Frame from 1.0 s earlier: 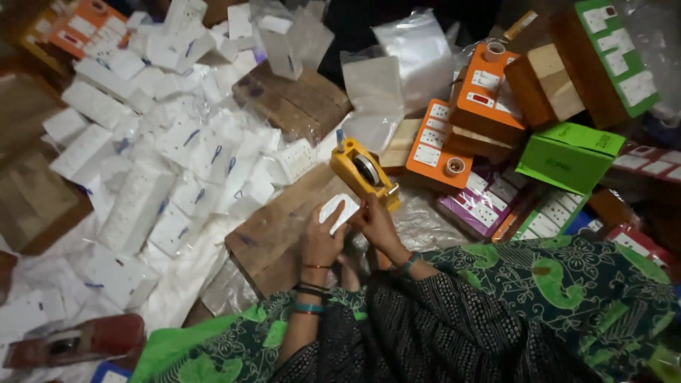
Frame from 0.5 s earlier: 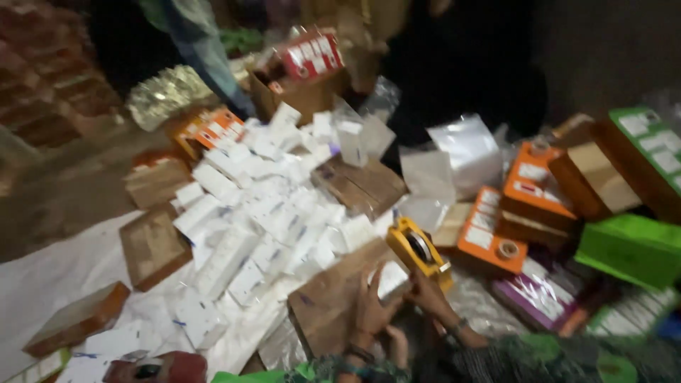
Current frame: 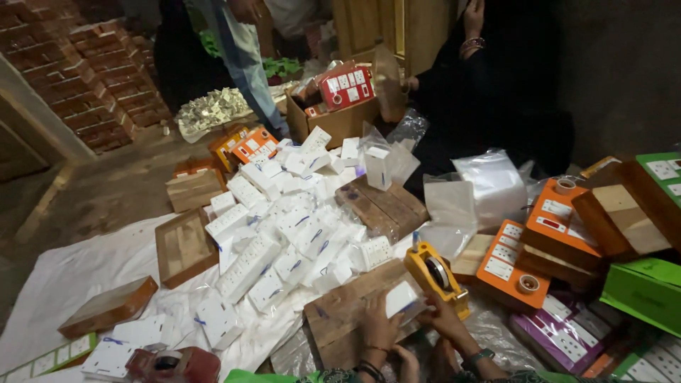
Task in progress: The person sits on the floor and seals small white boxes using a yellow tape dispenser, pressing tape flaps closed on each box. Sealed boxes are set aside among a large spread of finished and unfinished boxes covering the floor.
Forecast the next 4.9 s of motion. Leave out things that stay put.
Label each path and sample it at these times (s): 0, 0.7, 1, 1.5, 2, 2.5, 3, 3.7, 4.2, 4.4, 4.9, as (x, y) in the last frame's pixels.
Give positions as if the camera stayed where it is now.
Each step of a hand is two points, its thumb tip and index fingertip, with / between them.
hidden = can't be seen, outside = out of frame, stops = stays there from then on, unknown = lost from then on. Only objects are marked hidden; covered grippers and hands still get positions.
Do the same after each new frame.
small white box in clear plastic wrap: (402, 302) (395, 318) (400, 319) (401, 317) (399, 318) (400, 318) (399, 317) (393, 324) (397, 317) stops
left hand: (407, 308)/(388, 282) (375, 297)/(373, 301) (383, 298)/(381, 294) (387, 296)/(378, 302) (379, 300)/(378, 297) (384, 302)/(383, 296) (368, 297)/(368, 298) (375, 296)/(370, 308) (395, 301)/(388, 297) (382, 299)/(358, 290) (379, 301)/(370, 302)
right hand: (412, 315)/(419, 285) (408, 323)/(406, 291) (411, 326)/(410, 291) (409, 331)/(411, 298) (410, 332)/(412, 298) (411, 332)/(414, 297) (409, 332)/(413, 299) (407, 333)/(406, 302) (396, 333)/(398, 302) (399, 332)/(402, 300) (402, 334)/(399, 300)

